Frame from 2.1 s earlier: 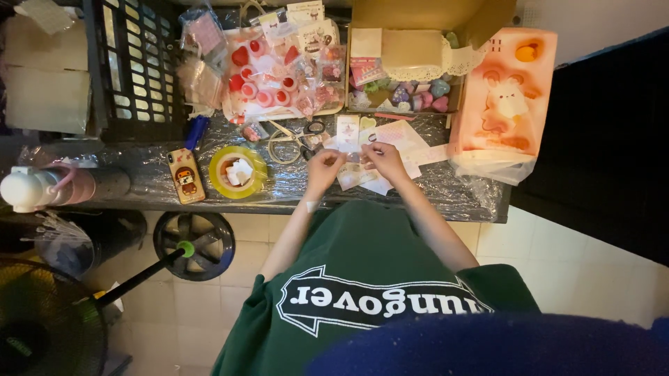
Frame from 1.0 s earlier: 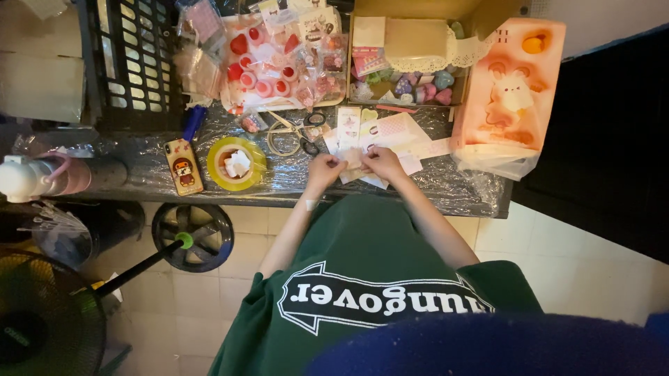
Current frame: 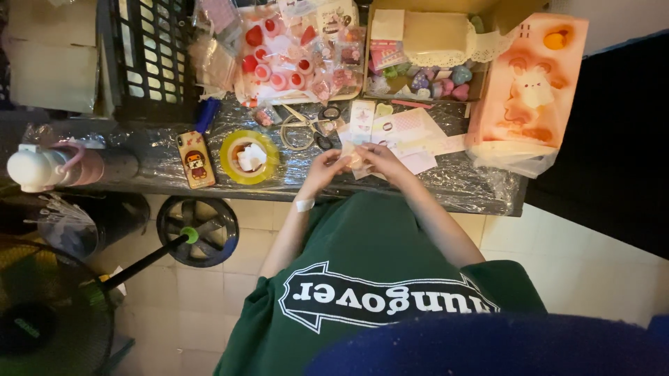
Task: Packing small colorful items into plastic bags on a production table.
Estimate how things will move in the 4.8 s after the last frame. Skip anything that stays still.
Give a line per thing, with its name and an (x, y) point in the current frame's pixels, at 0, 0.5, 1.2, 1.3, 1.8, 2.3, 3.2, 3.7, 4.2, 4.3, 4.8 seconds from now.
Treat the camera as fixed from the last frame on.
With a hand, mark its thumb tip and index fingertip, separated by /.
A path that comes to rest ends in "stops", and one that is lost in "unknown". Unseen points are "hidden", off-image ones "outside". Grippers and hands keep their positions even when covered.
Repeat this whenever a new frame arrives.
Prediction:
small clear bag with pale beige contents: (353, 160) (300, 161) (206, 178) (203, 178) (231, 156) (234, 149) (242, 146) (253, 147) (245, 146) (243, 145) (240, 144)
left hand: (348, 160)/(348, 155) (294, 160)/(295, 158) (188, 170)/(201, 164) (177, 164)/(201, 163) (220, 149)/(230, 137) (226, 148)/(232, 130) (229, 144)/(238, 128) (237, 144)/(246, 135) (233, 143)/(242, 132) stops
right hand: (357, 152)/(355, 154) (307, 154)/(301, 147) (279, 132)/(284, 131) (273, 134)/(276, 132) (239, 156)/(237, 147) (239, 147)/(238, 133) (246, 128)/(244, 123) (263, 112)/(261, 114) (247, 147)/(251, 142) (244, 148)/(246, 142) (241, 144)/(248, 111)

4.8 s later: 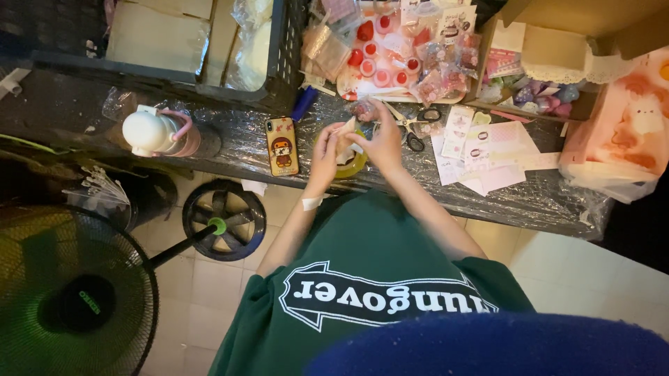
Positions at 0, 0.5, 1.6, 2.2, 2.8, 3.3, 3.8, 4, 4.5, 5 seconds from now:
clear packet with grey-green dotted sheets: hidden hidden hidden hidden hidden hidden (350, 61) (354, 61) (348, 60) (336, 61)
left hand: (335, 135)/(343, 126) (345, 133)/(340, 119) (370, 104)/(371, 99) (340, 144)/(339, 137) (339, 94)/(334, 81) (340, 75)/(338, 63) (328, 66)/(325, 61) (325, 71)/(318, 72) (313, 90)/(310, 96) (324, 99)/(321, 94)
right hand: (349, 135)/(366, 103) (390, 120)/(387, 115) (403, 132)/(408, 117) (364, 144)/(368, 121) (378, 105)/(380, 98) (351, 79)/(358, 63) (351, 73)/(362, 59) (355, 71)/(368, 58) (355, 66)/(362, 50) (359, 79)/(367, 68)

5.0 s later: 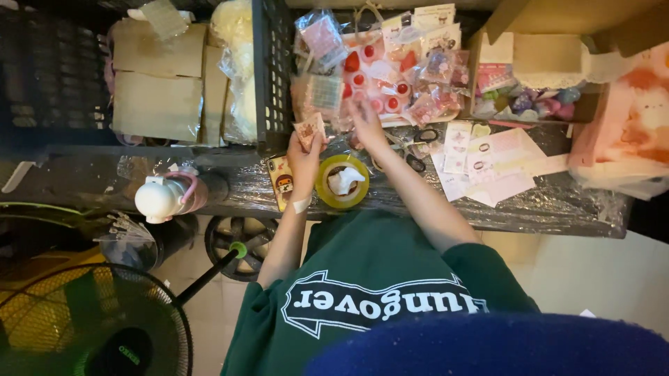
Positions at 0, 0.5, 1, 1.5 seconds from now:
small clear bag with pink contents: (309, 132) (365, 141) (435, 171) (473, 172)
left hand: (318, 135)/(314, 129) (370, 152)/(345, 126) (426, 177)/(446, 175) (476, 192)/(490, 189)
right hand: (349, 107)/(356, 95) (390, 147)/(391, 142) (435, 170)/(433, 165) (463, 173)/(467, 163)

